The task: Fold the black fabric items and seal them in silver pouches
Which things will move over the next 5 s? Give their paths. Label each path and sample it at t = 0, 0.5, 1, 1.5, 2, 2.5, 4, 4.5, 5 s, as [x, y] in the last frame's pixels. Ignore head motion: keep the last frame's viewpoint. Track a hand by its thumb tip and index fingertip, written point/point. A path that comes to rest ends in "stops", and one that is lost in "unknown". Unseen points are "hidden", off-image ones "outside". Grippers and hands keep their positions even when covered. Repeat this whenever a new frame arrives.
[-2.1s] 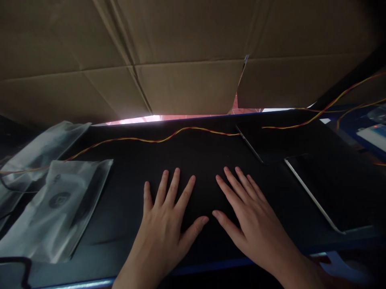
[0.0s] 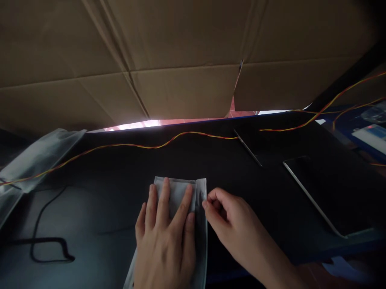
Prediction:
frosted silver zip pouch: [170, 234] [168, 234] [169, 235] [175, 237] [100, 223] [58, 218] stops
black fabric item: [208, 207] [177, 225] hidden hidden hidden [220, 204] [202, 223] [202, 225] [204, 211]
left hand: [184, 218]/[192, 188] [181, 207]/[185, 178] [177, 214]/[183, 183] [203, 264]/[196, 204] [123, 211]/[125, 185] [142, 239]/[158, 215] [160, 281]/[173, 239] unknown

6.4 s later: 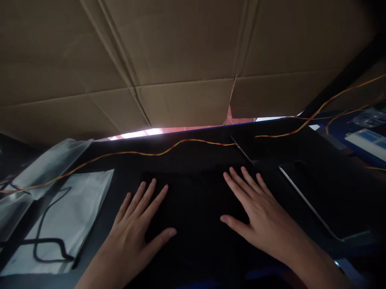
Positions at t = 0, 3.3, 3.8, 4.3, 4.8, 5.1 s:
black fabric item: [196, 217] [192, 235] [200, 227] [201, 225] [206, 225] [211, 220]
right hand: [221, 213]/[223, 174] [237, 229]/[231, 214] [220, 230]/[205, 225] [229, 236]/[214, 219] [266, 197]/[272, 197] [269, 194]/[277, 191]

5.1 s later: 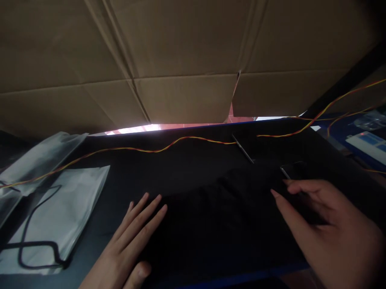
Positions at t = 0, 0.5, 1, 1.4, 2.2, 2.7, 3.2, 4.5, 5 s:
frosted silver zip pouch: [57, 218] [57, 218] [57, 218] [57, 218] [57, 218] [57, 218] [53, 220] [145, 224] [143, 223]
black fabric item: [211, 221] [191, 211] [198, 215] [205, 217] [201, 221] [193, 217] [203, 225] [203, 225] [206, 222]
left hand: [149, 258]/[161, 212] [164, 239]/[176, 207] [168, 242]/[178, 210] [177, 243]/[187, 207] [188, 226]/[196, 192] [191, 226]/[195, 193] [97, 207]/[93, 193] [142, 227]/[126, 227] unknown
right hand: [272, 195]/[280, 192] [215, 216]/[198, 201] [235, 196]/[234, 188] [242, 202]/[252, 204] [223, 224]/[205, 201] [189, 230]/[187, 192] [267, 227]/[253, 184] [176, 227]/[161, 231] [193, 267]/[183, 222]

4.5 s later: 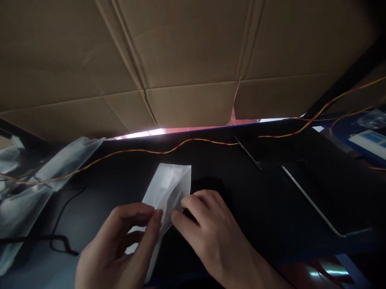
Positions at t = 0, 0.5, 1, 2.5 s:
frosted silver zip pouch: [160, 210] [158, 210] [157, 209] [175, 222]
black fabric item: [212, 201] [211, 209] [236, 234] hidden
right hand: [185, 215]/[173, 218] [201, 252]/[191, 211] [242, 262]/[220, 242] unknown

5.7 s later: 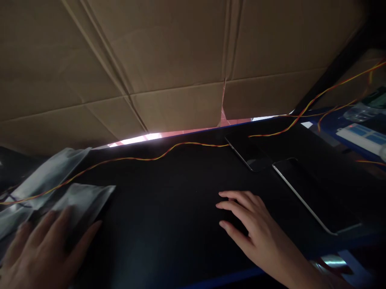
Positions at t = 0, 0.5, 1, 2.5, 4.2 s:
frosted silver zip pouch: hidden [57, 231] [57, 231] hidden [163, 249]
right hand: [224, 220]/[216, 209] [210, 223]/[207, 192] [209, 225]/[206, 194] [209, 223]/[206, 194] [217, 252]/[201, 238]

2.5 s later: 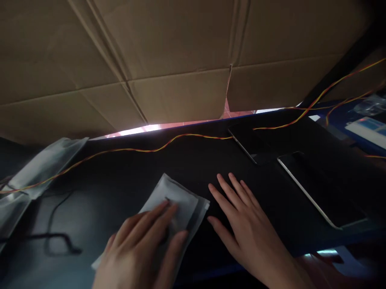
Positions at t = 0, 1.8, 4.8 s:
frosted silver zip pouch: hidden [164, 242] [52, 217]
right hand: [211, 216]/[208, 186] [219, 244]/[202, 230] [279, 196]/[283, 184]

